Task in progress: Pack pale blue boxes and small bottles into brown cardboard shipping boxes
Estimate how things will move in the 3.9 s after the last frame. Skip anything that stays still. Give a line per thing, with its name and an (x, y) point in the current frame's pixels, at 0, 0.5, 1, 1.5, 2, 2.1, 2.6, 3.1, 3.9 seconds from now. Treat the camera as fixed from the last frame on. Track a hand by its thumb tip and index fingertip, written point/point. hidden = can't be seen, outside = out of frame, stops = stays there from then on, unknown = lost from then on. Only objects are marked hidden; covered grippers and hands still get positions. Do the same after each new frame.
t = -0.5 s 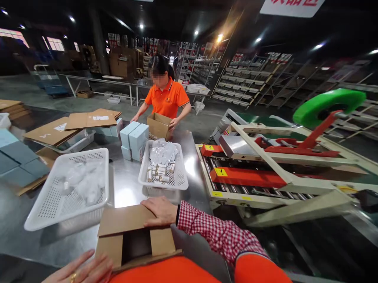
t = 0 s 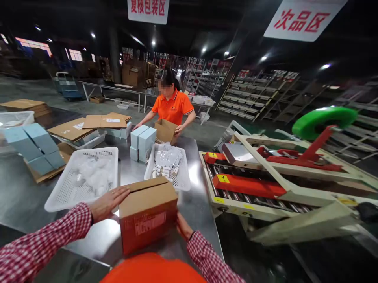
brown cardboard shipping box: (148, 214) (150, 218) (148, 201) (148, 204) (144, 208) (144, 208) (146, 211) (147, 198) (148, 194)
pale blue box: (147, 139) (147, 139) (145, 137) (154, 140) (165, 158) (165, 159) (135, 207) (142, 213) (142, 213)
pale blue box: (145, 154) (145, 154) (145, 154) (145, 154) (145, 154) (145, 154) (145, 154) (145, 154) (139, 167)
left hand: (120, 215)/(129, 192) (117, 195)/(128, 199) (124, 197)/(124, 185) (124, 193)/(125, 186) (123, 191)/(123, 184) (122, 191)/(122, 184) (121, 190)/(123, 184) (123, 194)/(125, 187) (124, 191)/(126, 186)
right hand: (182, 202)/(165, 201) (166, 191)/(164, 193) (151, 142)/(146, 135) (157, 139)/(159, 133) (177, 145)/(178, 148) (176, 146)/(177, 148) (137, 212)/(142, 195) (145, 151)/(141, 149) (142, 165)/(136, 159)

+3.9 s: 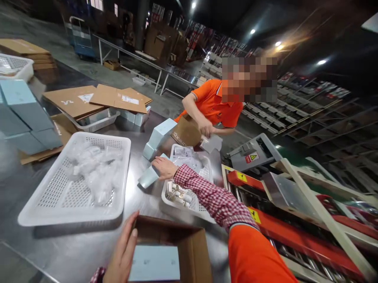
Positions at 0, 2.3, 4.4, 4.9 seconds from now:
brown cardboard shipping box: (171, 250) (156, 279) hidden hidden
pale blue box: (152, 173) (163, 238) (152, 234) (152, 234)
right hand: (159, 177)/(152, 164) (138, 278)/(150, 227) (177, 175)/(174, 170) (183, 172)/(182, 171)

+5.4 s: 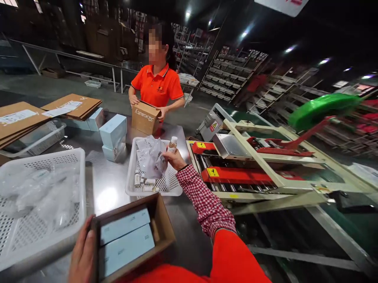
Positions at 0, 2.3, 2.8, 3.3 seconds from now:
brown cardboard shipping box: (133, 238) (203, 222) (201, 171) (204, 153)
right hand: (161, 152)/(163, 150) (174, 240)/(183, 212) (196, 183)/(192, 170) (203, 150)/(207, 148)

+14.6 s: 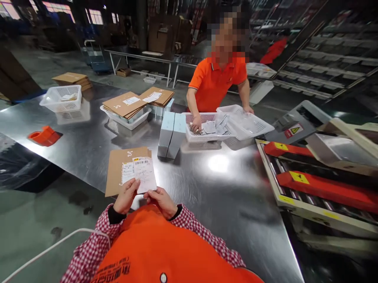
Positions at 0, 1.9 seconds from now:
white printed packing slip: (144, 175) (110, 176)
left hand: (141, 180)/(145, 179) (102, 178)/(102, 186)
right hand: (147, 190)/(145, 194) (127, 158)/(130, 161)

